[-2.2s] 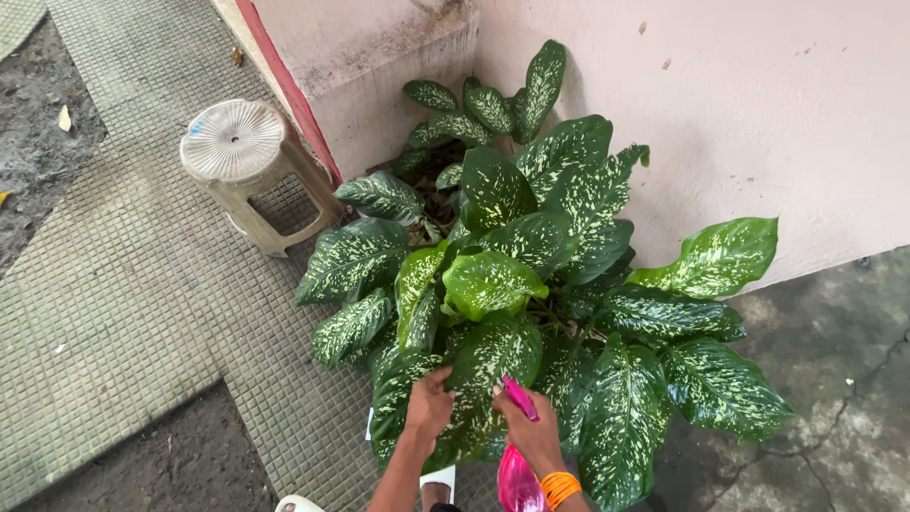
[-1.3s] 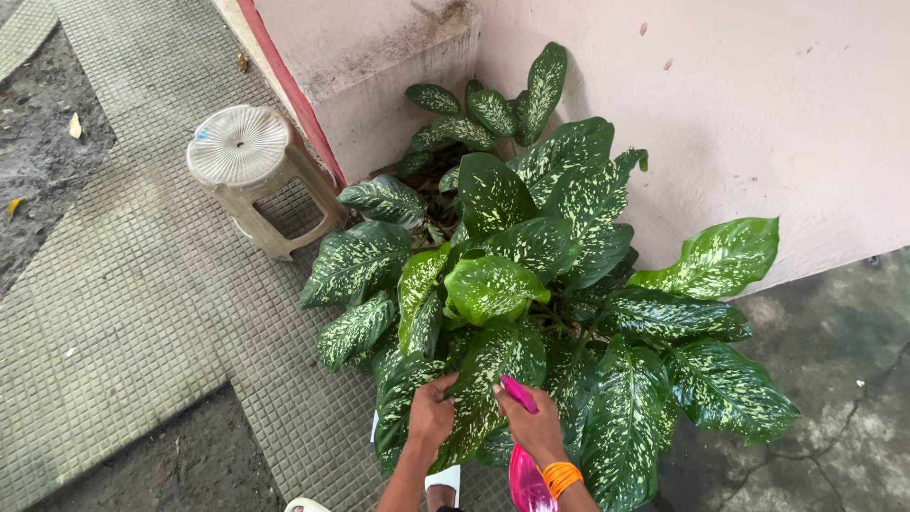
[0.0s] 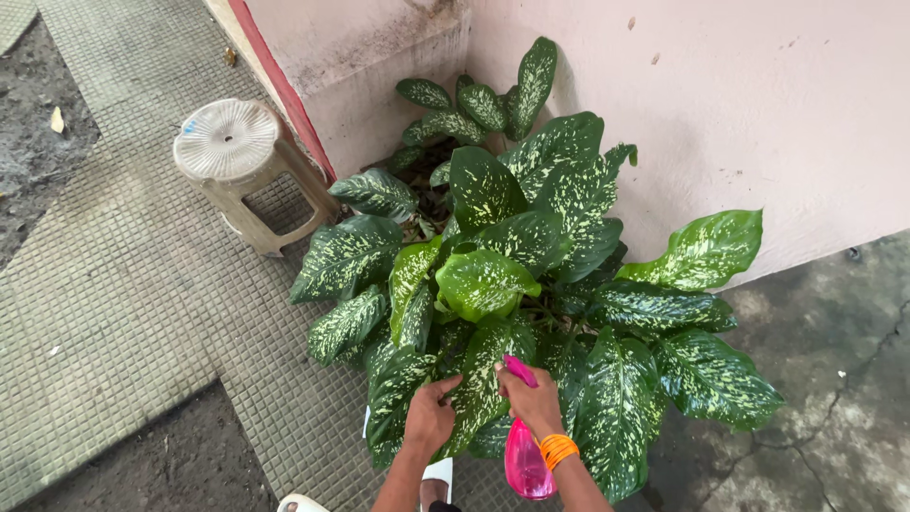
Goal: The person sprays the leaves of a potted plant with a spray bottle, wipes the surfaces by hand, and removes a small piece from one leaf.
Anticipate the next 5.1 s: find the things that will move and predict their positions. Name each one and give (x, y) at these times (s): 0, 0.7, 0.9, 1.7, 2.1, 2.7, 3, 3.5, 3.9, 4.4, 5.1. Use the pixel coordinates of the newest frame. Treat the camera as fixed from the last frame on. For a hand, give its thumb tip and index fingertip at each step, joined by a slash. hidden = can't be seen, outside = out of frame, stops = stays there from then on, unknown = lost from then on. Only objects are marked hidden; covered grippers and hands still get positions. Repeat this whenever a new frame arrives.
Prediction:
pink spray bottle: (526, 448) (534, 444) (529, 457) (521, 463) (488, 435) (523, 457) (510, 454) (516, 456) stops
large dark speckled leaf: (488, 370) (485, 387) (484, 393) (481, 371) (466, 354) (466, 354) (466, 351) (449, 334) (448, 341) (442, 338) (435, 336)
left hand: (440, 406)/(458, 375) (450, 400)/(455, 376) (447, 398)/(451, 376) (419, 361)/(441, 360) (422, 364)/(436, 359) (398, 367)/(435, 356) (442, 372)/(445, 361) (426, 351)/(453, 343) (403, 355)/(432, 341) (399, 352)/(426, 336) (437, 362)/(427, 350)
right hand: (498, 366)/(502, 389) (515, 362)/(520, 382) (512, 386)/(509, 394) (493, 392)/(497, 391) (461, 362)/(466, 361) (505, 373)/(505, 382) (493, 369)/(495, 378) (485, 372)/(489, 396) (493, 369)/(492, 385) (492, 378)/(493, 383) (498, 367)/(499, 386)

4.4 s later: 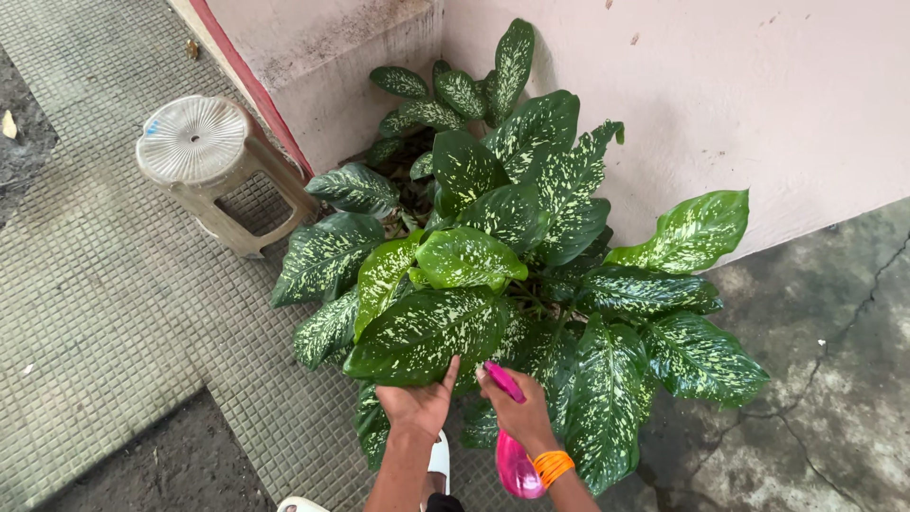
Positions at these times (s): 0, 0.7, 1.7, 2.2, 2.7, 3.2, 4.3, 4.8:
pink spray bottle: (516, 452) (513, 446) (513, 466) (525, 460) (506, 456) (503, 455) (477, 454) (492, 464)
large dark speckled leaf: (428, 336) (421, 333) (421, 335) (422, 336) (427, 335) (436, 339) (455, 349) (459, 360)
left hand: (384, 353)/(411, 334) (425, 359)/(414, 347) (408, 358)/(416, 352) (407, 359)/(418, 356) (413, 359)/(420, 354) (394, 352)/(395, 345) (401, 358)/(409, 353) (388, 361)/(415, 353)
right hand: (480, 374)/(483, 378) (486, 362)/(489, 380) (481, 379)/(488, 408) (501, 374)/(502, 400) (464, 381)/(468, 391) (464, 373)/(471, 395) (431, 384)/(440, 396) (438, 396)/(451, 413)

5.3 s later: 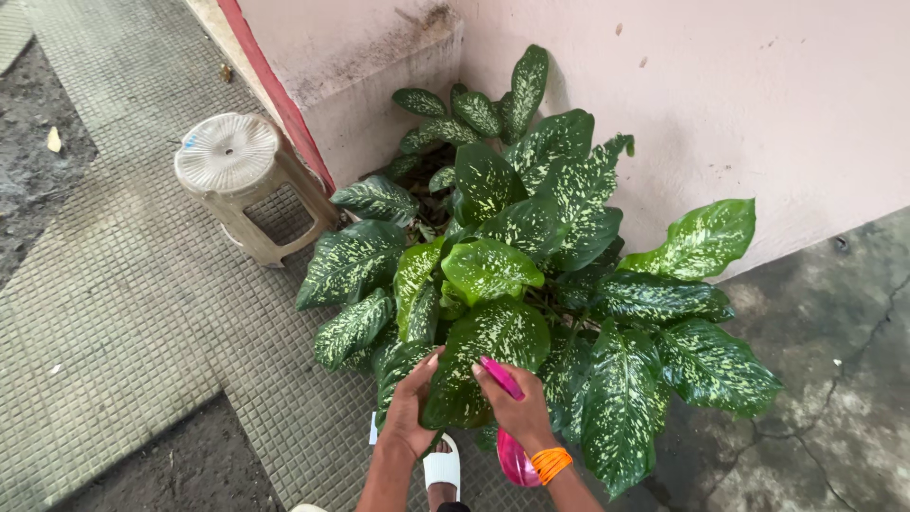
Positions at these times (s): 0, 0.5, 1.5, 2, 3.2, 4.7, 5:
pink spray bottle: (513, 445) (518, 437) (518, 394) (495, 347) (494, 341) (530, 336) (533, 346)
light green leaf: (489, 269) (489, 269) (489, 269) (479, 250) (491, 248) (492, 260) (491, 262)
left hand: (434, 362)/(446, 349) (453, 360)/(459, 350) (458, 327)/(452, 319) (451, 286)/(415, 270) (459, 266)/(464, 267) (481, 274)/(483, 274) (458, 262)/(464, 268)
right hand: (478, 369)/(482, 387) (498, 361)/(500, 370) (507, 317)/(507, 335) (486, 274)/(489, 287) (479, 275)/(480, 286) (510, 269)/(511, 278) (512, 282)/(514, 296)

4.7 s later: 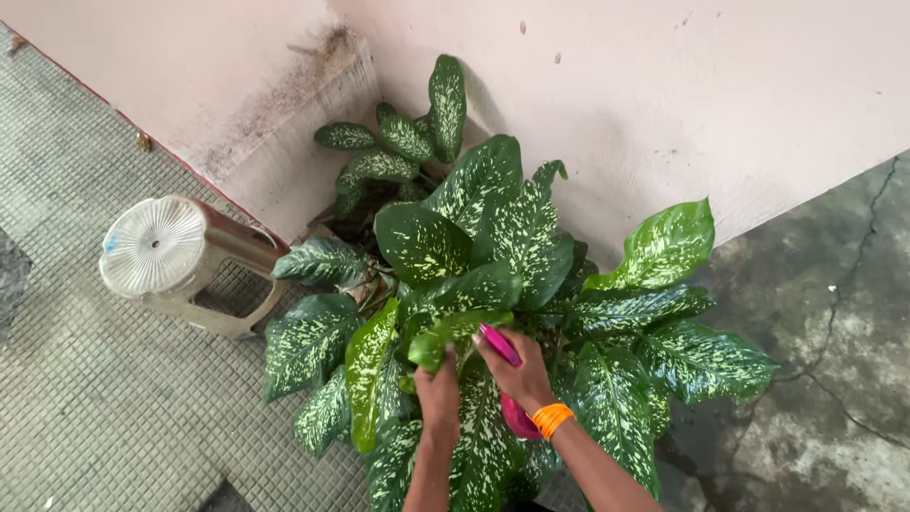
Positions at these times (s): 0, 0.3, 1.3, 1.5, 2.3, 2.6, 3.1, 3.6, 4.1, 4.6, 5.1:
pink spray bottle: (516, 408) (522, 419) (525, 426) (522, 425) (544, 435) (539, 422) (506, 410) (495, 420) (493, 382) (481, 393) (455, 407)
light green leaf: (456, 333) (456, 337) (451, 342) (448, 341) (442, 346) (450, 358) (375, 355) (273, 352) stops
broad yellow-speckled leaf: hidden hidden hidden hidden hidden hidden hidden hidden (353, 303) (338, 312) (339, 318)
left hand: (452, 345)/(456, 339) (424, 338)/(434, 338) (429, 343)/(438, 343) (425, 340)/(437, 340) (429, 345)/(425, 338) (412, 351)/(431, 342) (456, 363)/(443, 352) (426, 349)/(409, 342) (368, 344)/(372, 345) (362, 350)/(372, 352) (361, 355)/(371, 362)
right hand: (478, 340)/(483, 343) (483, 353)/(491, 362) (469, 372)/(484, 382) (465, 376)/(476, 380) (498, 366)/(510, 373) (504, 354)/(508, 356) (458, 350)/(472, 360) (444, 367)/(456, 367) (413, 367)/(436, 376) (408, 388)/(424, 394) (400, 364)/(420, 376)

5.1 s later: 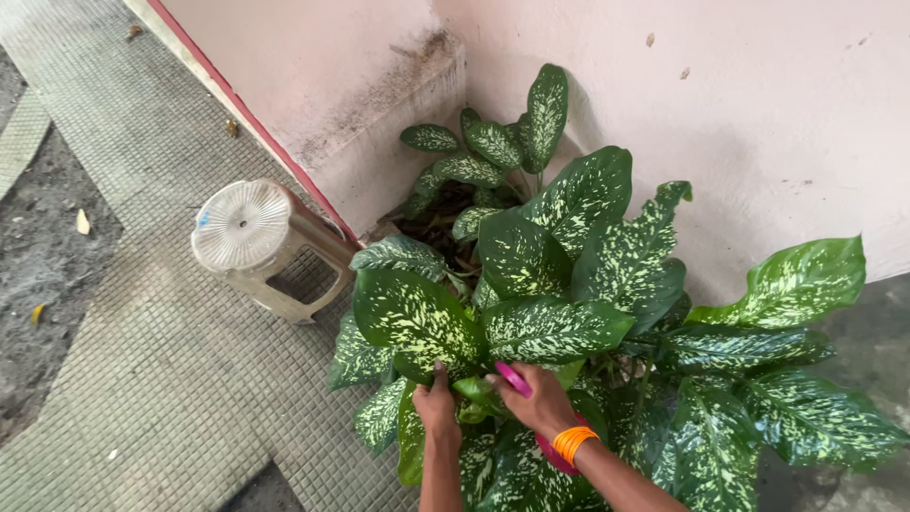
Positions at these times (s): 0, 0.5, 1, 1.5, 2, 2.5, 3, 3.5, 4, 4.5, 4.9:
pink spray bottle: (547, 434) (541, 441) (531, 435) (518, 431) (520, 431) (534, 448) (533, 446) (520, 425) (517, 436) (521, 439) (523, 442)
broad yellow-speckled leaf: (418, 321) (429, 325) (438, 322) (448, 318) (460, 315) (426, 324) (403, 338) (403, 340) (416, 339) (466, 330) (437, 327)
left hand: (438, 363)/(447, 370) (442, 365)/(449, 374) (447, 365)/(453, 374) (453, 363)/(461, 373) (458, 364)/(467, 376) (437, 367)/(448, 373) (421, 377)/(430, 383) (422, 382)/(432, 385) (429, 382)/(441, 387) (444, 373)/(449, 383) (426, 369)/(437, 372)
right hand: (490, 379)/(508, 394) (488, 392)/(491, 389) (465, 410)/(481, 414) (460, 400)/(476, 408) (463, 396)/(486, 413) (469, 395)/(485, 404) (476, 387)/(492, 406) (462, 371)/(480, 385) (465, 380)/(478, 397) (465, 390)/(480, 399) (466, 392)/(472, 400)

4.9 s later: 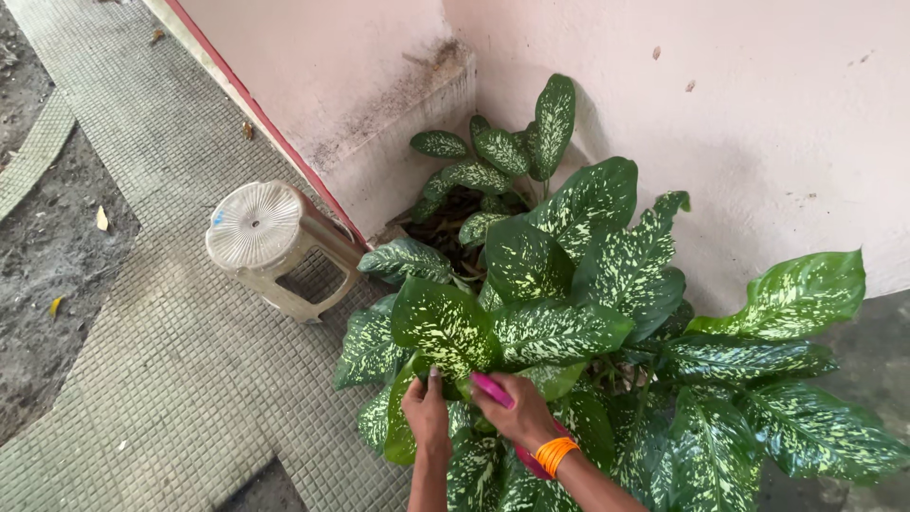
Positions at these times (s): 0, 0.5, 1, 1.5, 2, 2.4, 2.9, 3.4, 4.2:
broad yellow-speckled leaf: (445, 327) (434, 326) (436, 326) (444, 327) (457, 336) (478, 330) (448, 340) (440, 332) (443, 342)
left hand: (433, 369)/(443, 372) (429, 373)/(438, 374) (430, 374)/(439, 373) (438, 375)/(444, 375) (460, 392)/(441, 358) (468, 376)/(465, 355) (427, 352)/(438, 386) (416, 355)/(434, 361) (421, 360)/(435, 355)
right hand: (472, 391)/(477, 401) (490, 370)/(496, 384) (466, 388)/(482, 407) (467, 390)/(479, 403) (471, 379)/(478, 387) (473, 382)/(473, 380) (471, 387)/(486, 401) (461, 393)/(478, 407) (464, 383)/(478, 401)

